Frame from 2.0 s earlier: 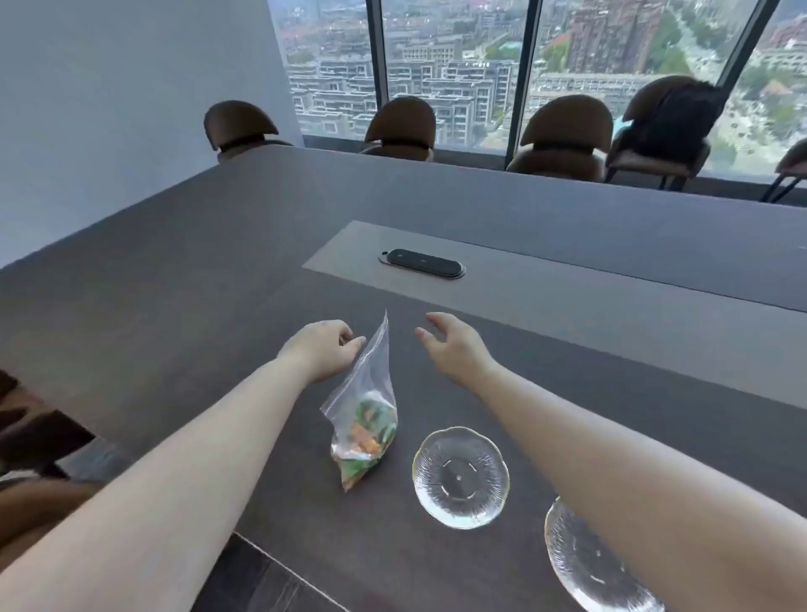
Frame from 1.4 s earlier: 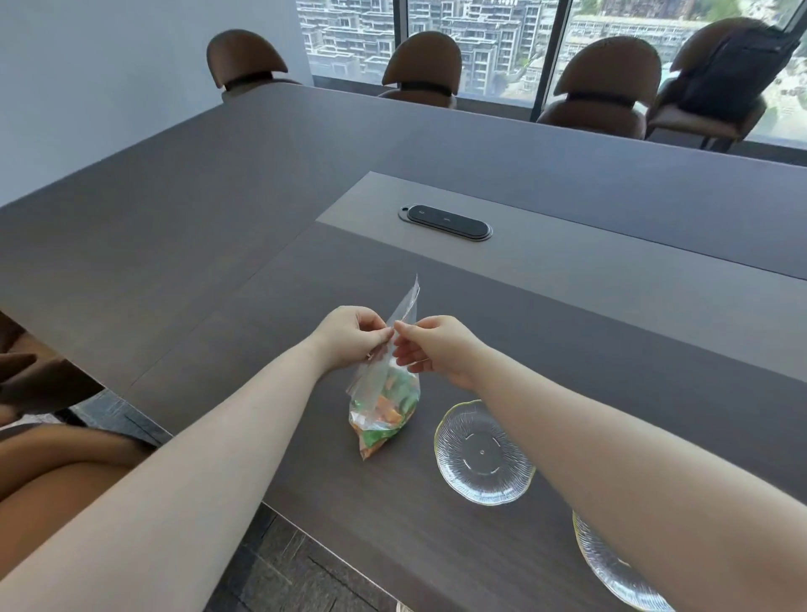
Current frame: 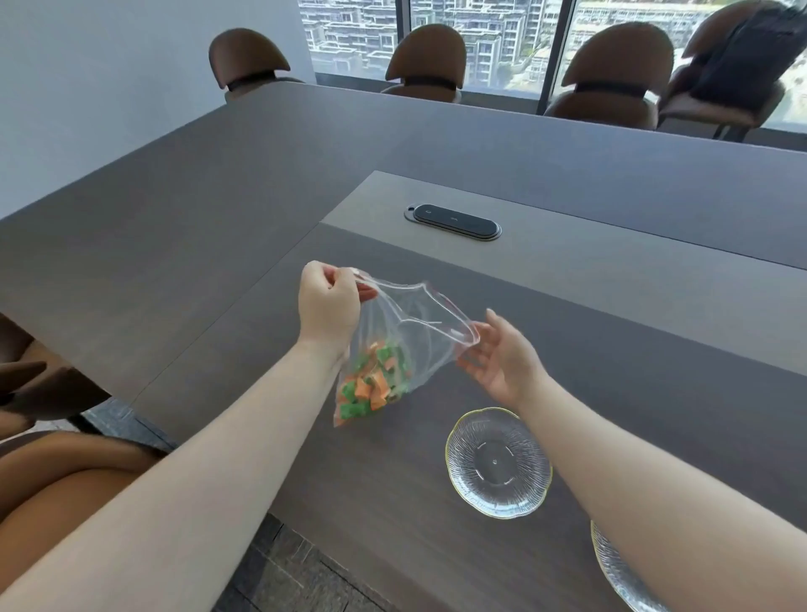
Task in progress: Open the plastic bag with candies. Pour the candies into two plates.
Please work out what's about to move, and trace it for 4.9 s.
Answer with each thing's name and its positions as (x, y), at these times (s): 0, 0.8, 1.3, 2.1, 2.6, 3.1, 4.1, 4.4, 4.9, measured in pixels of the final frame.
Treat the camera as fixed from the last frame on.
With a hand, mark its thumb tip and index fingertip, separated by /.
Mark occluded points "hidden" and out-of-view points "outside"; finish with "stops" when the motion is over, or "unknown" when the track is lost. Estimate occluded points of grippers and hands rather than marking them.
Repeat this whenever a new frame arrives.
clear plastic zip bag: (393, 343) (482, 337) (520, 383) (546, 424) (530, 416) (538, 399) (727, 499) (743, 522) (756, 538)
left hand: (339, 283)/(346, 279) (401, 275)/(409, 271) (450, 372)/(459, 346) (440, 421)/(458, 375) (478, 401)/(486, 405) (476, 395)/(481, 397) (637, 503)/(639, 509) (695, 545)/(664, 475) (798, 482)/(767, 443)
right hand: (481, 317)/(463, 329) (535, 341)/(486, 348) (574, 349)/(553, 356) (562, 368)/(576, 353) (540, 357)/(546, 341) (566, 340)/(578, 322) (770, 433)/(791, 417) (748, 458)/(752, 430) (749, 480)/(752, 414)

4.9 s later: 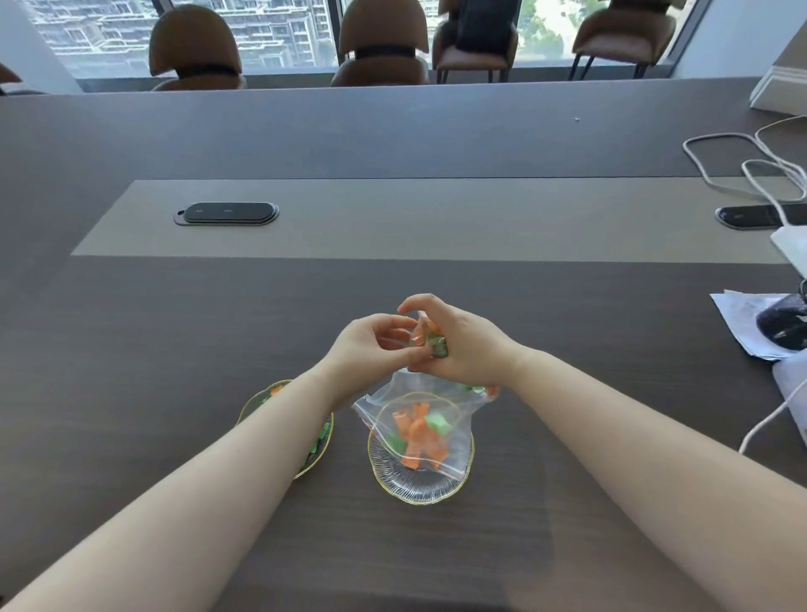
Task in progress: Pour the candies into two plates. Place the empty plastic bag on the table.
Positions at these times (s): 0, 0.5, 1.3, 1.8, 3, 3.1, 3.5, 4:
clear plastic zip bag: (422, 406) (414, 394) (404, 385) (411, 379) (355, 320) (330, 323) (244, 365) (226, 421)
left hand: (430, 351)/(422, 329) (413, 355)/(410, 349) (385, 370)/(374, 367) (366, 381)/(366, 349) (253, 300)/(240, 289) (209, 292)/(195, 285) (51, 297)/(22, 299) (96, 329)/(95, 315)
right hand: (408, 364)/(401, 310) (452, 390)/(449, 359) (478, 358)/(474, 356) (477, 342)/(482, 340) (379, 266)/(372, 266) (344, 263)/(335, 260) (185, 273)/(177, 279) (187, 310)/(186, 312)

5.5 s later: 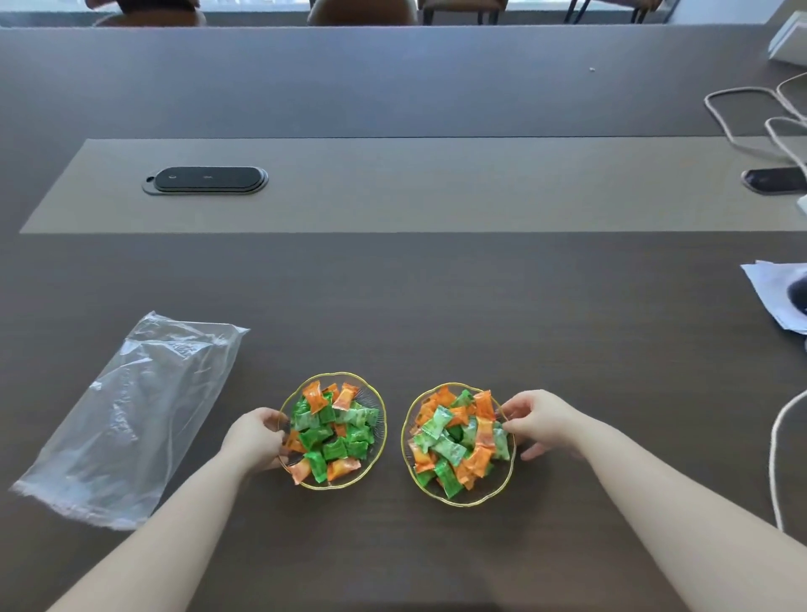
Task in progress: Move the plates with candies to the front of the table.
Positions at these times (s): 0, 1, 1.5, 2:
gold-rimmed glass plate: (332, 430) (435, 222) (476, 179) (493, 172)
gold-rimmed glass plate: (458, 444) (551, 219) (582, 176) (600, 172)
left hand: (277, 439)/(288, 432) (405, 246)/(403, 239) (454, 201)/(444, 196) (472, 191)/(464, 187)
right hand: (510, 427)/(497, 420) (579, 255)/(583, 243) (593, 209)/(593, 200) (602, 209)/(601, 201)

